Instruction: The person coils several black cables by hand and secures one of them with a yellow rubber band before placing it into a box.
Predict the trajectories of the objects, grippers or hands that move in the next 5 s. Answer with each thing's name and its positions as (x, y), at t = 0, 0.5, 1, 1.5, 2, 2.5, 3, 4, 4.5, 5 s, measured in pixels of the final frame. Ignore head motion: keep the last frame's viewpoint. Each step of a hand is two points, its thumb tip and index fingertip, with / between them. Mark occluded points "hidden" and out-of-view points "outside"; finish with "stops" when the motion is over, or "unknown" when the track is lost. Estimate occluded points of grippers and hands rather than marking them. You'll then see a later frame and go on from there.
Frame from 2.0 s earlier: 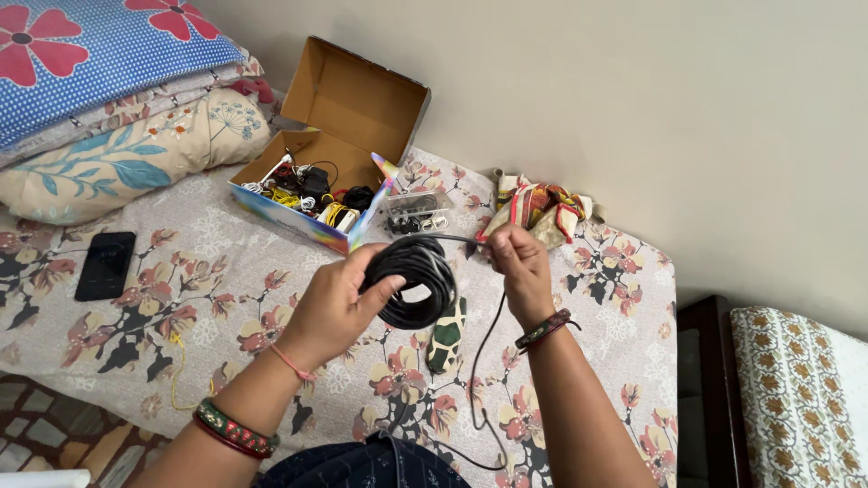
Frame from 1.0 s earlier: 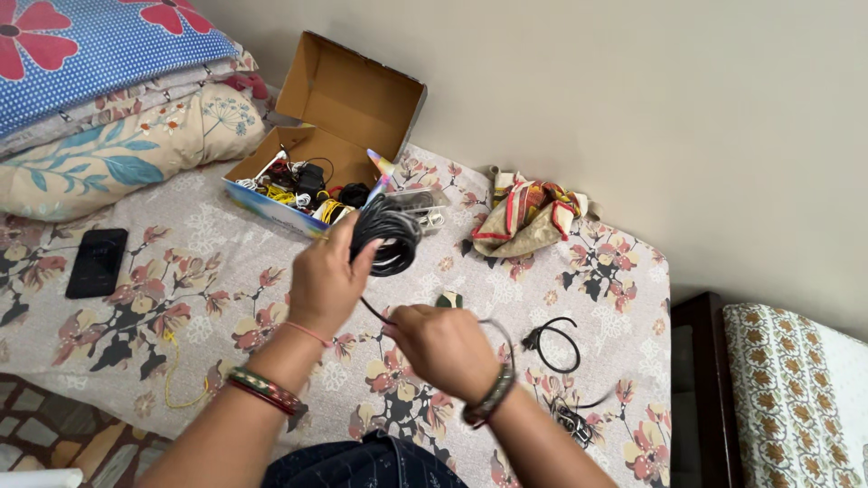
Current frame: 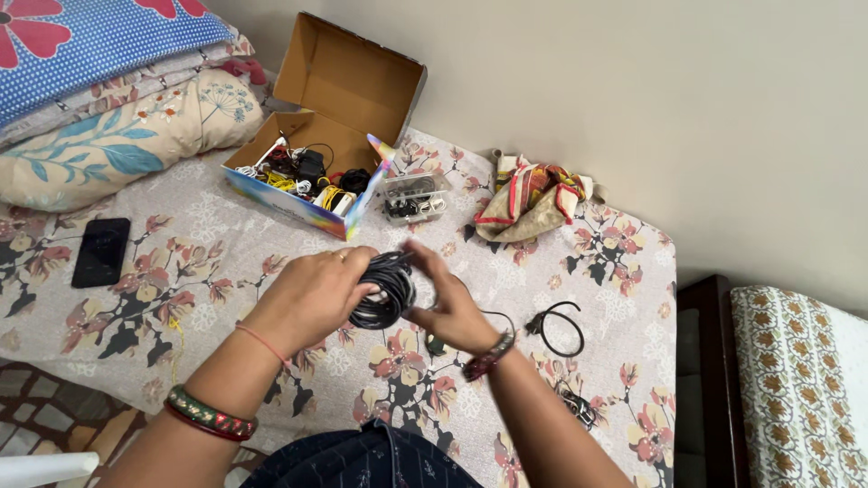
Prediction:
large coiled black cable: (380, 290) (393, 281) (362, 199) (392, 257) (405, 284) (399, 298) (387, 290) (414, 288) (420, 275) (410, 265)
left hand: (372, 286)/(370, 255) (380, 276)/(375, 251) (353, 201)/(335, 191) (388, 258)/(377, 225) (418, 292)/(393, 256) (408, 302)/(395, 272) (389, 278)/(384, 274) (380, 305)/(401, 258) (418, 279)/(413, 247) (403, 256)/(399, 247)
right hand: (400, 315)/(404, 255) (447, 255)/(441, 262) (367, 319)/(370, 321) (399, 278)/(411, 269) (419, 268)/(430, 266) (458, 258)/(456, 255) (432, 288)/(434, 283) (425, 298)/(433, 274) (438, 273)/(434, 253) (428, 264)/(440, 242)

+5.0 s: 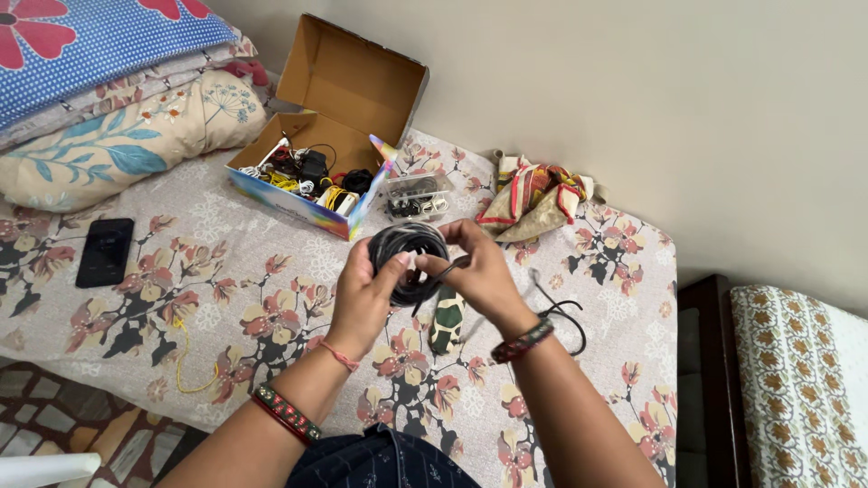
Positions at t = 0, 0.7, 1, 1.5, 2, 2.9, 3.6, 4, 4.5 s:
large coiled black cable: (408, 263) (305, 198) (346, 243) (419, 326) (362, 256) (395, 308) (381, 401) (312, 266) (356, 301)
left hand: (402, 255)/(398, 245) (274, 198)/(283, 183) (348, 240)/(328, 213) (411, 326)/(432, 292) (372, 227)/(349, 231) (417, 269)/(400, 262) (394, 358)/(386, 359) (262, 234)/(275, 246) (358, 266)/(346, 269)
right hand: (427, 263)/(439, 241) (454, 317)/(461, 323) (430, 337)/(440, 332) (435, 255)/(426, 253) (392, 302)/(389, 318) (416, 314)/(410, 308) (431, 289)/(432, 284) (395, 343)/(404, 337) (374, 354)/(372, 345)

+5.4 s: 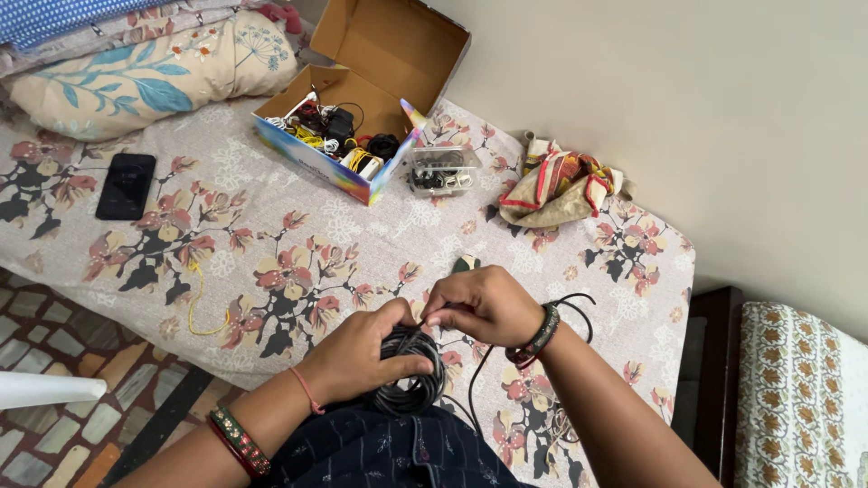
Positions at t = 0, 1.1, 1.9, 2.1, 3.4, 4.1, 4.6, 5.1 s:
large coiled black cable: (407, 370) (373, 239) (422, 304) (418, 319) (253, 161) (377, 233) (414, 297) (383, 235)
left hand: (429, 372)/(408, 335) (372, 202)/(354, 206) (442, 269)/(419, 276) (437, 282)/(415, 283) (197, 120)/(217, 134) (379, 196)/(355, 196) (423, 265)/(409, 261) (360, 193)/(357, 213)
right hand: (431, 322)/(432, 315) (406, 298)/(396, 312) (512, 178)/(510, 177) (512, 188)/(515, 185) (454, 348)/(454, 354) (416, 349)/(392, 338) (464, 214)/(465, 217) (411, 276)/(409, 243)

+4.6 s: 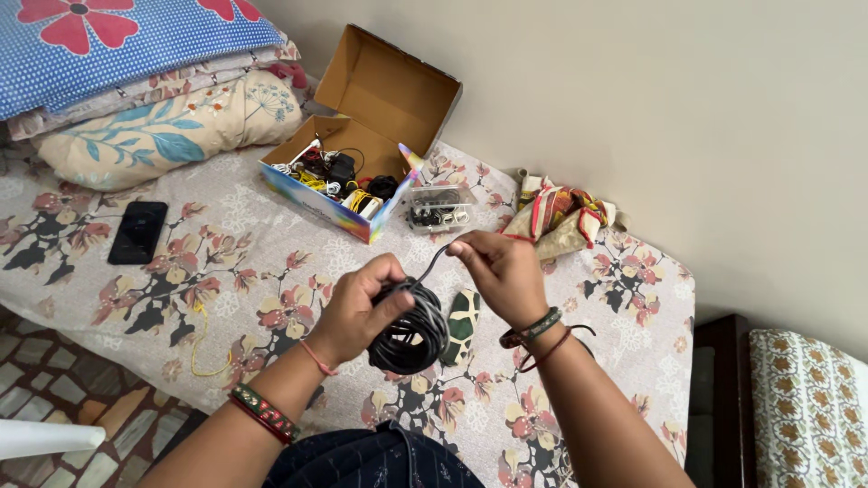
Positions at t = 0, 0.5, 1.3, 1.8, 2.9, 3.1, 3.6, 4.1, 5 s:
large coiled black cable: (407, 327) (379, 269) (376, 275) (411, 272) (409, 232) (412, 238) (408, 233) (407, 232) (369, 257)
left hand: (414, 295)/(402, 292) (357, 230)/(354, 249) (353, 244)/(351, 262) (389, 247)/(403, 265) (386, 228)/(395, 221) (392, 237)/(401, 233) (387, 231)/(396, 219) (384, 239)/(384, 236) (336, 256)/(348, 243)
right hand: (453, 247)/(455, 249) (407, 307)/(405, 276) (381, 369)/(376, 355) (421, 293)/(430, 266) (435, 269)/(426, 260) (434, 268)/(433, 269) (439, 266)/(434, 261) (432, 262)/(436, 258) (390, 260)/(382, 252)

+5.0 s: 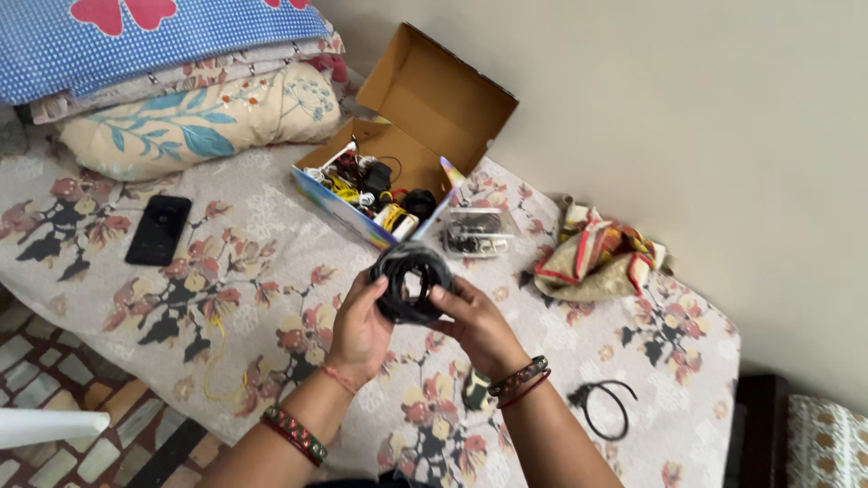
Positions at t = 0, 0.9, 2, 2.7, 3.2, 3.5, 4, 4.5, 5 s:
large coiled black cable: (412, 283) (420, 185) (346, 167) (362, 155) (347, 155) (349, 152) (345, 148) (334, 162) (334, 162)
left hand: (378, 279)/(391, 264) (394, 207)/(387, 209) (367, 225)/(354, 195) (349, 189)/(341, 164) (361, 203)/(351, 169) (364, 204)/(351, 171) (367, 207)/(366, 180) (368, 280)/(383, 255) (372, 323)/(383, 313)
right hand: (437, 291)/(425, 277) (427, 196)/(439, 211) (364, 207)/(383, 191) (388, 168)/(394, 173) (363, 179)/(375, 182) (376, 167)/(390, 162) (392, 207)/(402, 194) (407, 260)/(412, 234) (429, 311)/(433, 294)

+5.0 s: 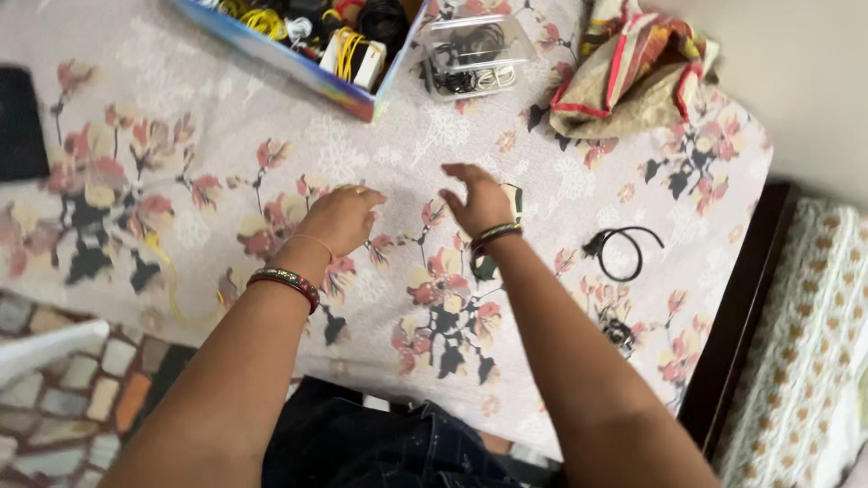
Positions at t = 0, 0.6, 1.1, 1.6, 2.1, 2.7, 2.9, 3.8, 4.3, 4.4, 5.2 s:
thin yellow wire: (171, 282) (115, 281) (197, 284) (320, 289) (461, 282) (530, 375) (555, 341) (584, 384) (589, 369) (582, 368) (546, 304)
left hand: (372, 215)/(384, 198) (209, 292)/(141, 285) (261, 264)/(274, 268) (269, 207)/(295, 208) (430, 262)/(446, 271) (498, 297)/(491, 294) (515, 306)/(502, 308) (539, 299)/(513, 308) (531, 293)/(507, 320) (525, 286)/(504, 321) (493, 215)/(496, 249)
right hand: (442, 193)/(444, 169) (316, 262)/(299, 242) (293, 273)/(262, 229) (355, 247)/(364, 244) (465, 227)/(468, 226) (520, 326)/(526, 308) (541, 294)/(559, 273) (560, 351)/(563, 332) (585, 306)/(587, 293) (567, 291)/(574, 278) (576, 257)/(556, 235)

